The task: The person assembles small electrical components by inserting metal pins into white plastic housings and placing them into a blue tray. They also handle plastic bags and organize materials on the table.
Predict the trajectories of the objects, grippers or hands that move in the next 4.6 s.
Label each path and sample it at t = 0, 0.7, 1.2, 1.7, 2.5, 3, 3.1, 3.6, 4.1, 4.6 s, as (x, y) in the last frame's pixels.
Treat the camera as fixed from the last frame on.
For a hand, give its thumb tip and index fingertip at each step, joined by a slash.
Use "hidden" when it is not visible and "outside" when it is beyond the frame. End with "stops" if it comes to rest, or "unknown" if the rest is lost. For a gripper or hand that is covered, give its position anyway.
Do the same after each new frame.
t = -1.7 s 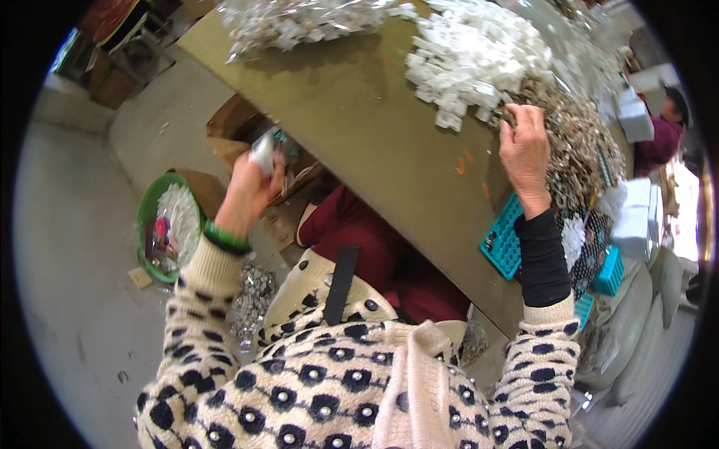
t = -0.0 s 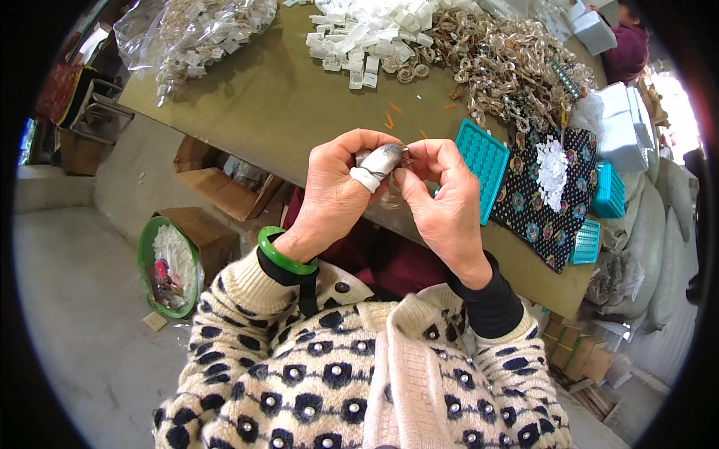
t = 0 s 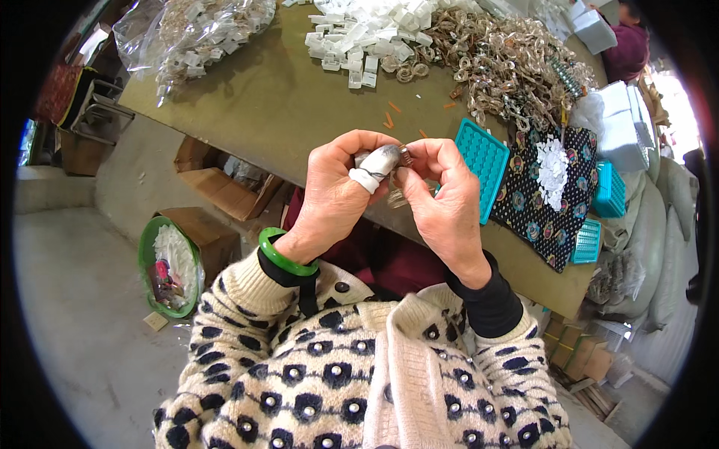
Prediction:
coiled wire light string with small circuit board: (397, 193) (414, 199) (405, 186) (395, 194) (413, 179) (410, 182) (422, 171) (425, 158) (414, 168) (432, 205)
white hinged plastic housing: hidden hidden hidden hidden (370, 73) (383, 78) (379, 76) (416, 150) (398, 149) (388, 147)
left hand: (393, 159)/(396, 149) (392, 175)/(394, 160) (380, 178)/(387, 176) (356, 175)/(375, 181) (342, 80)/(337, 74) (366, 84)/(361, 75) (368, 87)/(366, 74) (398, 164)/(413, 146) (378, 171)/(389, 142) (383, 177)/(380, 153)
right hand: (403, 168)/(410, 154) (411, 171)/(415, 163) (410, 183)/(409, 179) (406, 188)/(408, 185) (415, 188)/(416, 180) (417, 190)/(416, 182) (429, 178)/(426, 170) (432, 160)/(435, 156) (423, 175)/(427, 175) (407, 183)/(407, 173)

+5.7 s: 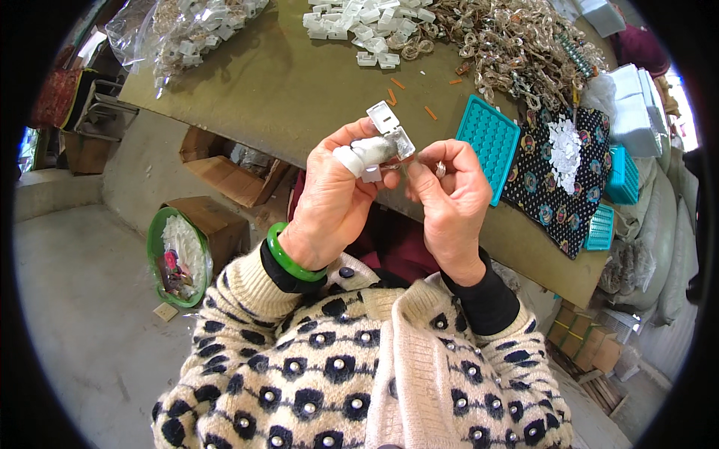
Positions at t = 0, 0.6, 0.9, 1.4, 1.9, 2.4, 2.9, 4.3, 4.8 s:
coiled wire light string with small circuit board: (425, 166) (435, 173) (413, 187) (405, 219) (432, 192) (438, 192) (441, 199) (420, 198) (432, 198)
white hinged plastic housing: (391, 130) (419, 158) (393, 155) (398, 174) (415, 154) (427, 155) (439, 165) (431, 142) (439, 157)
small silver button cells: hidden hidden (453, 167) (453, 167) (453, 169) (455, 168) (446, 178) (442, 150) (436, 166)
left hand: (377, 137)/(388, 120) (407, 181)/(409, 161) (375, 172)/(389, 149) (398, 188)/(398, 172) (405, 171)/(412, 151) (421, 178)/(425, 151) (434, 191)/(436, 161) (409, 157)/(422, 138) (417, 173)/(426, 155)
right hand: (412, 163)/(421, 159) (413, 177)/(412, 154) (466, 163)/(464, 148) (463, 157)/(469, 155) (458, 181)/(461, 175) (460, 175)/(466, 170) (451, 180)/(453, 169) (446, 155)/(453, 147) (439, 176)/(451, 163)

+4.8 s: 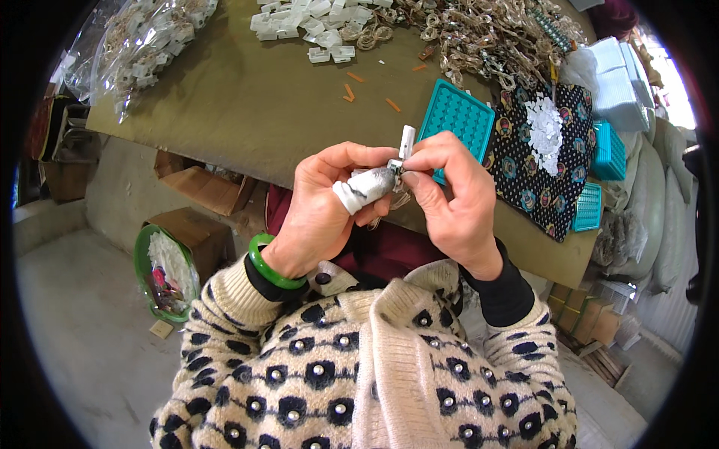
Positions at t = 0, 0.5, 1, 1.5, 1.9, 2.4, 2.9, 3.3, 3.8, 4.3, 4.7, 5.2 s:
coiled wire light string with small circuit board: (399, 199) (405, 220) (385, 227) (362, 216) (382, 208) (404, 198) (414, 203) (416, 201) (399, 218) (394, 219) (390, 227) hidden
white hinged plastic housing: (402, 155) (412, 164) (394, 178) (380, 187) (382, 171) (379, 170) (397, 172) (399, 175) (382, 185) (381, 184) (381, 203) hidden
small silver button cells: (397, 167) (410, 188) (385, 193) hidden hidden hidden hidden hidden hidden hidden hidden hidden
small white plastic tab: hidden hidden hidden hidden hidden (522, 165) (509, 168) (485, 175) (401, 175) (397, 175) hidden hidden
left hand: (380, 174)/(389, 153) (388, 182)/(391, 168) (368, 186)/(374, 167) (355, 176)/(366, 169) (351, 172)/(355, 162) (358, 177)/(367, 149) (369, 171)/(386, 152) (370, 173)/(390, 149) (355, 180)/(373, 158) (357, 178)/(374, 160) (376, 189)/(376, 181) (114, 14)/outside
right hand: (404, 175)/(416, 160) (417, 163)/(413, 126) (405, 157)/(404, 149) (362, 190)/(369, 162) (380, 202)/(386, 164) (542, 173)/(537, 161) (509, 173)/(514, 166) (491, 174)/(493, 170) (402, 178)/(407, 172) (402, 181)/(403, 175) (412, 190)/(412, 184) (442, 190)/(449, 185)

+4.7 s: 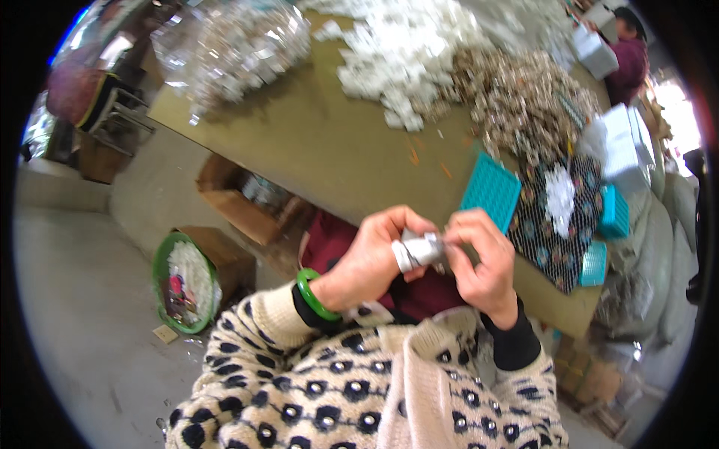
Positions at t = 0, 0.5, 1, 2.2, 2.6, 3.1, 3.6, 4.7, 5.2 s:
empty teal plastic tray: (490, 195) (486, 199) (525, 195) (586, 271) (584, 274) (595, 281) (592, 278) hidden hidden
teal plastic tray of button cells: (592, 264) (592, 264) (592, 264) hidden hidden (602, 275) (601, 270) (592, 253) hidden
left hand: (432, 234)/(431, 229) (223, 15)/outside (434, 172)/(443, 159) (588, 268)/(601, 244) (582, 269)/(596, 242) (590, 275)/(604, 267) (589, 268)/(597, 257) (548, 265)/(566, 257) (165, 106)/(160, 98)
right hand: (455, 240)/(458, 234) (474, 245)/(480, 240) (525, 239)/(536, 240) (592, 271)/(609, 276) (596, 271)/(601, 271) (622, 298)/(608, 280) (599, 279)/(612, 275) (588, 266)/(593, 258) (431, 70)/(418, 80)

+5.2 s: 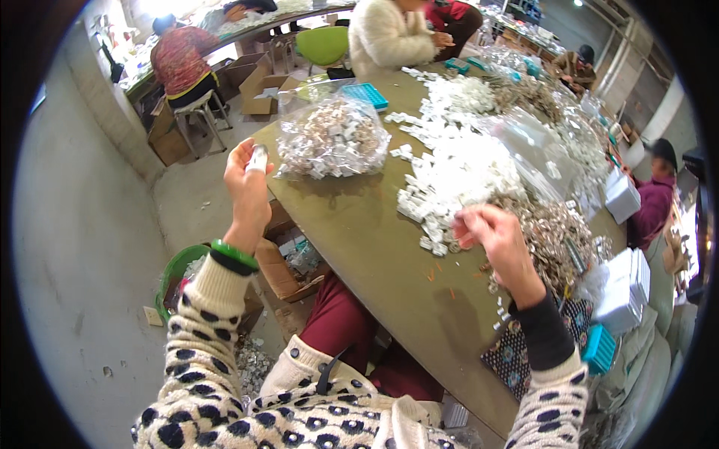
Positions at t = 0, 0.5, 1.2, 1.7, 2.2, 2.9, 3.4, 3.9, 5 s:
clear plastic bag of assembled components: (333, 135) (334, 140) (329, 132) (327, 132) (317, 115) (310, 143) (313, 135) hidden outside
left hand: (259, 150)/(256, 140) (287, 116)/(293, 124) (286, 109)/(288, 109) (288, 94)/(289, 94) (251, 79)/(257, 69) (248, 97)/(254, 88) (235, 115)/(238, 106) (362, 295)/(378, 280) (467, 359)/(485, 347)
right hand: (469, 214)/(457, 219) (372, 107)/(373, 121) (383, 108)/(385, 109) (389, 92)/(383, 88) (404, 71)/(387, 66) (314, 139)/(327, 71) (363, 79)/(368, 86) unknown

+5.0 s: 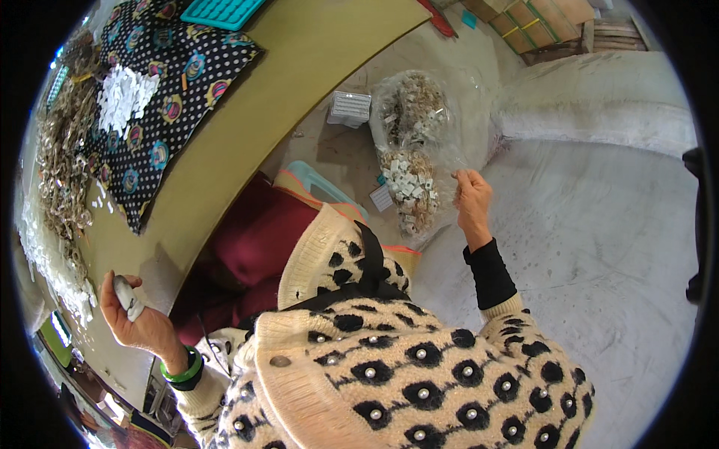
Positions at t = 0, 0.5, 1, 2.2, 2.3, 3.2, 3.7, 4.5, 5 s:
clear plastic bag of assembled components: (413, 185) (466, 132) (441, 141) (401, 169) (400, 169) (450, 129) (414, 125) (445, 133) (449, 211)
left hand: (121, 284)/(109, 270) (116, 282)/(106, 267) (117, 268)/(108, 257) (118, 267)/(107, 254) (118, 266)/(107, 254) (114, 269)/(106, 257) (115, 270)/(106, 259) (112, 268)/(103, 257) (108, 259)/(101, 248)
right hand: (462, 168)/(456, 177) (506, 127)/(498, 132) (472, 144)/(469, 149) (423, 163)/(417, 161) (420, 165)/(415, 164) (489, 122)/(490, 123) (444, 107)/(443, 108) (489, 138)/(487, 137) (485, 217)/(483, 218)

